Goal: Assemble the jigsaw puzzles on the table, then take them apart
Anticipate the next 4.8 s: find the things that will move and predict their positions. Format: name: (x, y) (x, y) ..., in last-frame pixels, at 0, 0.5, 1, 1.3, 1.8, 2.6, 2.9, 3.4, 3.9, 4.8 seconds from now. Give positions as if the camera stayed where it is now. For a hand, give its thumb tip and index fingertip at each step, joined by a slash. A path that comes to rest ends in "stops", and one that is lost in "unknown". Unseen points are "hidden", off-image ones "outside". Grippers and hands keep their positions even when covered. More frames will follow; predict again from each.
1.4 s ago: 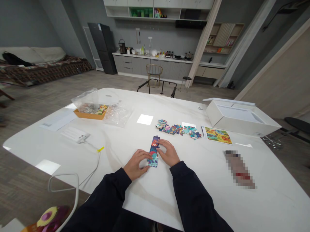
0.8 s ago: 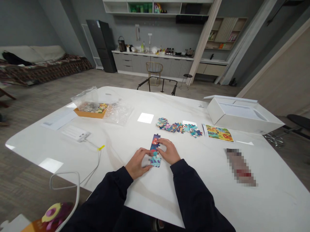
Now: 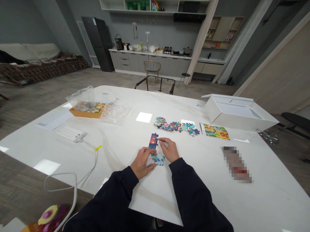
light blue leaf corner puzzle piece: (158, 160) (152, 163) (162, 171) (162, 173) (161, 173) (147, 162) (149, 162) stops
teal and navy leaf puzzle piece: hidden hidden hidden hidden hidden hidden hidden hidden (160, 121) (152, 162)
left hand: (153, 164)/(156, 153) (147, 166)/(148, 158) (159, 177)/(160, 165) (158, 177)/(160, 163) (160, 181)/(158, 170) (146, 166)/(149, 160) (147, 165)/(151, 160) (148, 163)/(151, 155) (160, 120)/(158, 117) (153, 167)/(150, 158)
right hand: (161, 141)/(158, 140) (159, 142)/(158, 142) (174, 172)/(175, 167) (163, 179)/(163, 168) (166, 169)/(167, 171) (170, 169)/(168, 167) (169, 169)/(167, 168) (168, 170)/(166, 169) (170, 166)/(167, 169) (165, 171)/(164, 164)

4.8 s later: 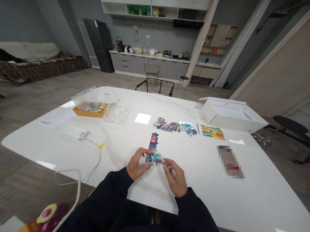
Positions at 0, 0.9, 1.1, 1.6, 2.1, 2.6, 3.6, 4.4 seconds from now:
teal and navy leaf puzzle piece: (154, 158) (158, 162) (157, 159) (156, 160) (156, 160) stops
teal puzzle piece with yellow flower: hidden hidden hidden hidden hidden (156, 122) (168, 148) (169, 161)
left hand: (154, 163)/(151, 154) (148, 170)/(150, 163) (149, 170)/(151, 164) (148, 169)/(151, 165) (150, 169)/(155, 160) (156, 125)/(156, 121) (165, 151)/(165, 142) (159, 162)/(159, 159)
right hand: (165, 166)/(164, 160) (160, 159)/(161, 158) (161, 156)/(162, 155) (160, 157)/(161, 153) (161, 155)/(162, 152) (180, 142)/(179, 144) (172, 148)/(172, 141) (167, 165)/(171, 157)

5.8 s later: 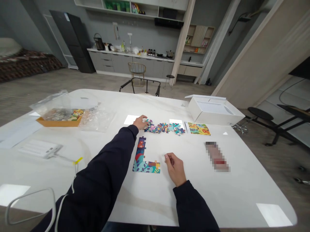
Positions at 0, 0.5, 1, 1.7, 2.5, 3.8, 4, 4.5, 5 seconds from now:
teal and purple puzzle piece: (146, 121) (147, 121) (163, 168) (164, 167) stops
purple, white and teal puzzle piece: hidden hidden hidden hidden hidden (151, 125) (174, 148) (174, 159) (174, 169)
left hand: (148, 123)/(147, 119) (149, 122)/(148, 119) (161, 174)/(162, 167) (158, 174)/(159, 166) (133, 134)/(132, 129) (155, 128)/(154, 121) (170, 151)/(171, 143) (170, 164)/(169, 157) (161, 175)/(162, 167)
right hand: (166, 156)/(165, 159) (167, 155)/(165, 158) (167, 161)/(166, 158) (166, 166)/(164, 161) (182, 156)/(180, 153) (181, 153)/(180, 152) (178, 156)/(178, 149) (171, 166)/(173, 154) (172, 175)/(175, 165)

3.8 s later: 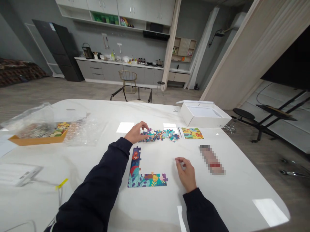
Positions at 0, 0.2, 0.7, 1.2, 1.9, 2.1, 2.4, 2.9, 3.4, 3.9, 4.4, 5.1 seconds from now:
purple, white and teal puzzle piece: (145, 134) (170, 157) (170, 169) (172, 179) stops
white and green puzzle piece: hidden hidden hidden hidden hidden hidden (135, 136) (135, 134) (168, 159) (182, 175) (177, 178) (180, 178)
left hand: (149, 137)/(147, 130) (167, 160)/(166, 152) (167, 175)/(165, 167) (158, 188)/(159, 179) (161, 188)/(168, 184) (161, 186)/(167, 180) (135, 142)/(134, 136) (138, 137)/(136, 131) (167, 165)/(164, 154) (167, 182)/(169, 177) (165, 193)/(168, 189) (134, 143)/(132, 137)
right hand: (177, 161)/(176, 160) (174, 164)/(174, 157) (168, 177)/(170, 164) (170, 187)/(172, 174) (171, 184)/(171, 175) (171, 184)/(171, 174) (174, 176)/(174, 171) (176, 172)/(175, 170) (181, 169)/(179, 165) (185, 173)/(185, 170) (183, 177)/(182, 174) (184, 171)/(184, 169)

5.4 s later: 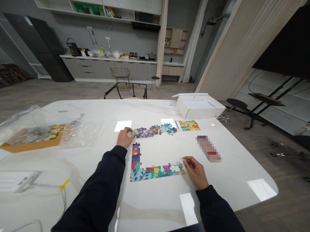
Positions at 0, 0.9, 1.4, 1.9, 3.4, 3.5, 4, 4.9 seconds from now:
yellow-green puzzle piece: (133, 133) (189, 166) stops
purple and pink puzzle piece: hidden (138, 134) (138, 134) (138, 134) (134, 133) (134, 134) (154, 157) (155, 156)
left hand: (135, 134)/(132, 131) (177, 177)/(177, 167) (177, 181)/(180, 176) (178, 184)/(181, 177) (138, 133)/(133, 129) (138, 133)/(134, 130) (149, 160)/(144, 157) (149, 160)/(145, 156)
right hand: (184, 160)/(184, 159) (187, 172)/(187, 161) (189, 172)/(187, 160) (186, 167)/(187, 159) (192, 160)/(191, 158) (192, 160)/(191, 158) (187, 157)/(183, 154) (154, 164)/(155, 150)

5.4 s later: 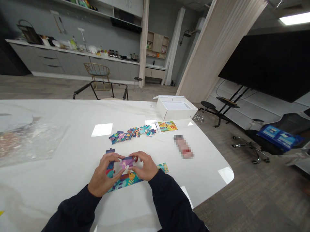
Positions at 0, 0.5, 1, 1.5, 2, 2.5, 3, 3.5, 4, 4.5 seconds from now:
purple and pink puzzle piece: (127, 162) (130, 158) (127, 161) (131, 166) (146, 165) (146, 165) (146, 165) (147, 165) (148, 165) (145, 163)
left hand: (123, 167)/(119, 163) (123, 166)/(120, 158) (123, 166)/(123, 163) (129, 170)/(129, 165) (145, 167)/(145, 165) (144, 168)/(146, 167) (143, 168)/(145, 167) (143, 167)/(145, 160) (144, 169)/(145, 161) (138, 164)/(138, 158)
right hand: (128, 169)/(129, 157) (131, 164)/(132, 153) (129, 166)/(129, 155) (167, 157)/(166, 154) (156, 167)/(155, 163) (152, 172)/(152, 165) (152, 172)/(152, 165) (152, 172)/(152, 165) (153, 169)/(154, 157) (154, 168)/(155, 156)

